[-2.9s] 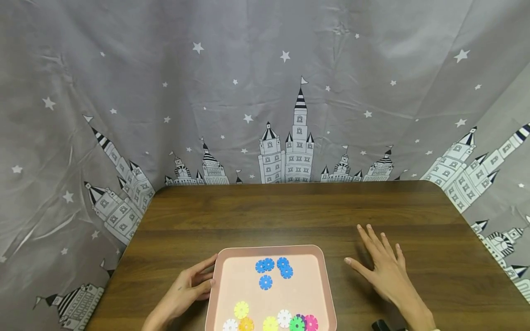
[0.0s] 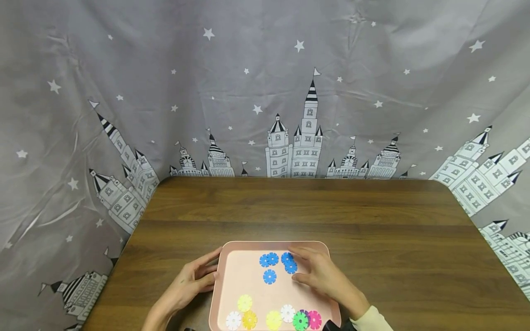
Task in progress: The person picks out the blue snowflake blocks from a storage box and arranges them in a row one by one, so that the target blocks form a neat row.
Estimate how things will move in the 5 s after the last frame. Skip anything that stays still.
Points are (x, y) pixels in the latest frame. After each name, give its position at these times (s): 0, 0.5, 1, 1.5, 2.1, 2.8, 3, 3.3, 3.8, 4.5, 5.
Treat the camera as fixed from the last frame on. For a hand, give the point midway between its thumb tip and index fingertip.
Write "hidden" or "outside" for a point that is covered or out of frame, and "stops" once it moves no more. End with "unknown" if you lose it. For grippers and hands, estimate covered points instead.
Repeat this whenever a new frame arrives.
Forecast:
blue snowflake block: (291, 267) (291, 267) (291, 267) (292, 266) (292, 266) (293, 268) (293, 267) (300, 261) (332, 252) (356, 260) (355, 262)
right hand: (280, 261) (278, 264) (277, 265) (277, 266) (278, 266) (281, 267) (280, 267) (286, 261) (318, 250) (343, 257) (343, 259)

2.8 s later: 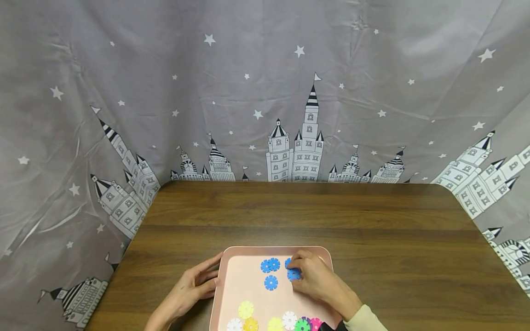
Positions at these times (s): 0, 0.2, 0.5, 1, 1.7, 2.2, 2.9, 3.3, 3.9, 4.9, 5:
blue snowflake block: (294, 274) (293, 274) (301, 268) (334, 258) (358, 267) stops
right hand: (281, 274) (280, 273) (287, 267) (319, 256) (345, 264) (344, 266) (345, 266) (345, 266) (342, 266) (334, 247) (330, 247)

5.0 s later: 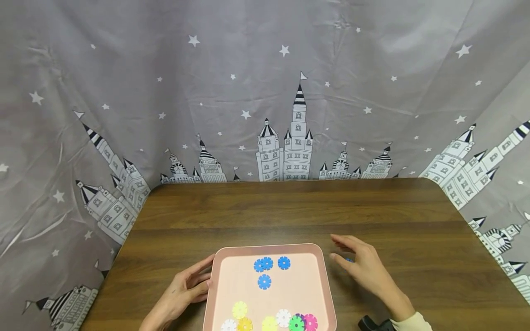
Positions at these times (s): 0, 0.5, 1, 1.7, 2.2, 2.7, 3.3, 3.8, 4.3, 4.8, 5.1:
right hand: (321, 244) (302, 249) (293, 253) (285, 255) (280, 258) (278, 259) (275, 261) (273, 261) (269, 261) stops

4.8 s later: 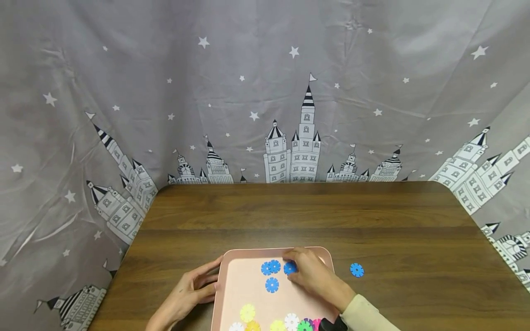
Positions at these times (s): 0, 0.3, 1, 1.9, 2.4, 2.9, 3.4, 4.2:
blue snowflake block: (290, 268) (290, 268) (303, 263) (331, 257) (347, 258) (364, 263) (375, 266) (377, 268)
right hand: (275, 265) (276, 265) (288, 260) (316, 253) (332, 254) (349, 256) (360, 260) (363, 264)

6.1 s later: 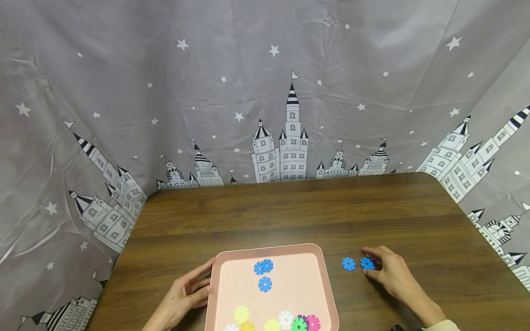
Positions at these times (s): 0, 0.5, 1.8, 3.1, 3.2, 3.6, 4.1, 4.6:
right hand: (353, 260) (353, 259) (350, 259) (343, 248) (339, 247) (326, 244) (312, 247) (298, 251)

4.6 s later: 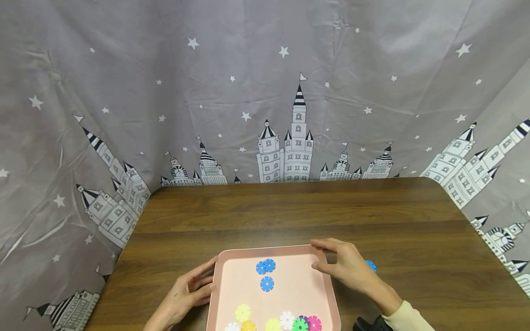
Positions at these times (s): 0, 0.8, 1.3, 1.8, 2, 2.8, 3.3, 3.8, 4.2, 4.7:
right hand: (301, 252) (289, 253) (280, 257) (275, 259) (273, 260) (266, 262) (264, 261) (263, 262) stops

